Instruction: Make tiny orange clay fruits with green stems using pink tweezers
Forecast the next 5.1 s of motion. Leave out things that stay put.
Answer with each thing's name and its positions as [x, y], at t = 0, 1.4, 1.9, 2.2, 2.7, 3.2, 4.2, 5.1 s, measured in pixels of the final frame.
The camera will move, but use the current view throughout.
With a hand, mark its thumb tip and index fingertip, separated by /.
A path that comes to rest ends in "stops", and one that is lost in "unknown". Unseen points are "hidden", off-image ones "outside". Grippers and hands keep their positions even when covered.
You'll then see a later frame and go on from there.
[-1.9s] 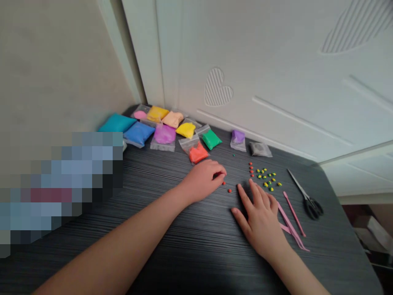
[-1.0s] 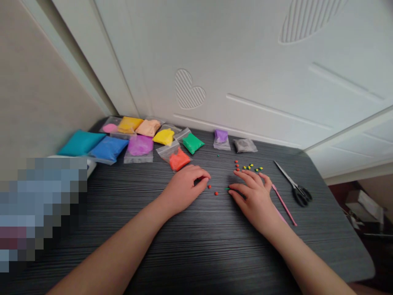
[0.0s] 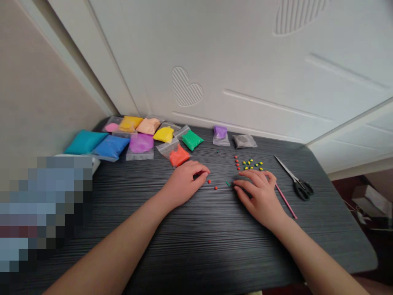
left hand: [207, 173]/[211, 176] [208, 182]/[210, 180] stops
right hand: [237, 188]/[234, 184] [229, 205]/[225, 183] [228, 210]/[225, 186] [228, 210]/[225, 186] [228, 209]/[225, 185] [227, 209]/[225, 184] [231, 199]/[231, 175] [231, 181]/[232, 182]

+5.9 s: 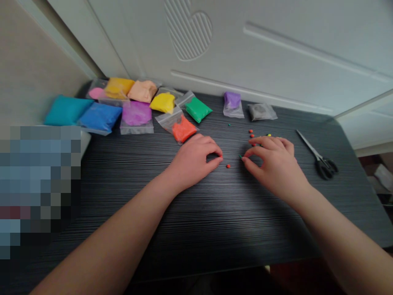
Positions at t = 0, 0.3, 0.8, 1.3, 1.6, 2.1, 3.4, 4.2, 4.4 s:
flat pink clay knife: [294, 186] [294, 186] [294, 186] [294, 186] [294, 186] [282, 185] [254, 170] [250, 169] [252, 173]
right hand: [247, 158]/[247, 160] [245, 158]/[245, 160] [247, 158]/[245, 157] [249, 161]/[243, 160] [259, 160]/[254, 156] [277, 183]/[278, 181] [247, 167]/[254, 171] [244, 166]/[250, 170] [244, 169]/[251, 173]

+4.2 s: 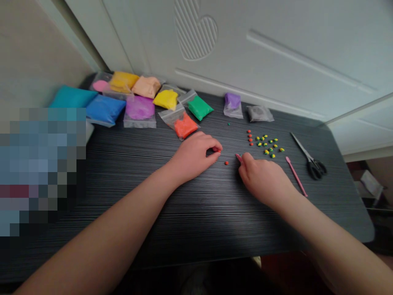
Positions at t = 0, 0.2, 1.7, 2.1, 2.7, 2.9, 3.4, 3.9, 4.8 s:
thin green clay strip: hidden hidden [241, 161] [241, 161] [240, 162] [243, 159] [244, 154] stops
flat pink clay knife: [247, 166] [249, 171] [281, 171] stops
right hand: [242, 164]/[247, 168] [242, 167]/[248, 171] [245, 164]/[244, 163] [245, 162]/[244, 163] [245, 163]/[242, 164] [248, 160]/[245, 160] [251, 160]/[247, 158] [242, 165]/[240, 165] [246, 174]/[241, 162]

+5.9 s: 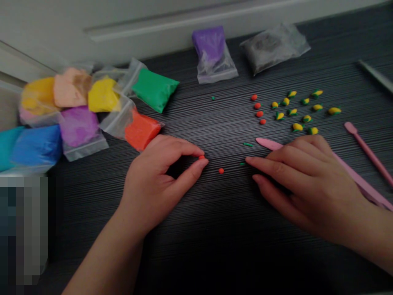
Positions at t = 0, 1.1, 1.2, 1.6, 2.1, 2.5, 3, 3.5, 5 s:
right hand: [259, 182]/[246, 166] [256, 195]/[240, 172] [256, 194]/[240, 168] [255, 193]/[240, 164] [257, 190]/[245, 155] [252, 201]/[241, 161] [251, 205]/[239, 163] [251, 206]/[240, 163] [257, 199]/[242, 166]

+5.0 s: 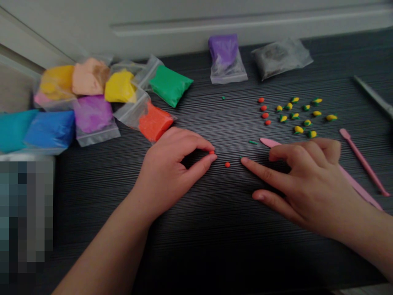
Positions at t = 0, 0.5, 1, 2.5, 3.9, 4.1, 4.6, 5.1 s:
small orange clay ball: [212, 152] [212, 153] [212, 153] [212, 154] [209, 150] [210, 149] [209, 148] [216, 140]
flat pink clay knife: [335, 166] [335, 166] [335, 166] [335, 166] [301, 157] [305, 154] hidden [323, 161]
left hand: [213, 159]/[215, 153] [212, 158]/[214, 152] [214, 159]/[215, 153] [213, 159]/[214, 153] [209, 154]/[212, 145] [212, 156]/[215, 148] [215, 156]/[217, 148] [225, 147]/[219, 138]
right hand: [259, 192]/[247, 161] [258, 194]/[246, 164] [260, 190]/[250, 156] [257, 191]/[251, 147] [284, 157]/[279, 146] [286, 154]/[280, 150] [335, 156]/[285, 142] [288, 157]/[266, 150]

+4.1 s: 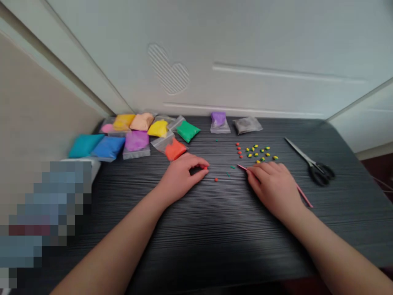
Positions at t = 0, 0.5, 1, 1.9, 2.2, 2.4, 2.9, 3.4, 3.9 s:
flat pink clay knife: [258, 175] [268, 166] [257, 173] [252, 173] [251, 173] stops
left hand: [207, 171]/[209, 168] [209, 171]/[210, 168] [215, 166]/[212, 162] [208, 160]/[204, 159] [205, 155]/[203, 160] stops
right hand: [250, 175]/[249, 174] [258, 170]/[240, 163] [247, 174]/[237, 171] [245, 176]/[237, 173] [243, 176]/[236, 174] stops

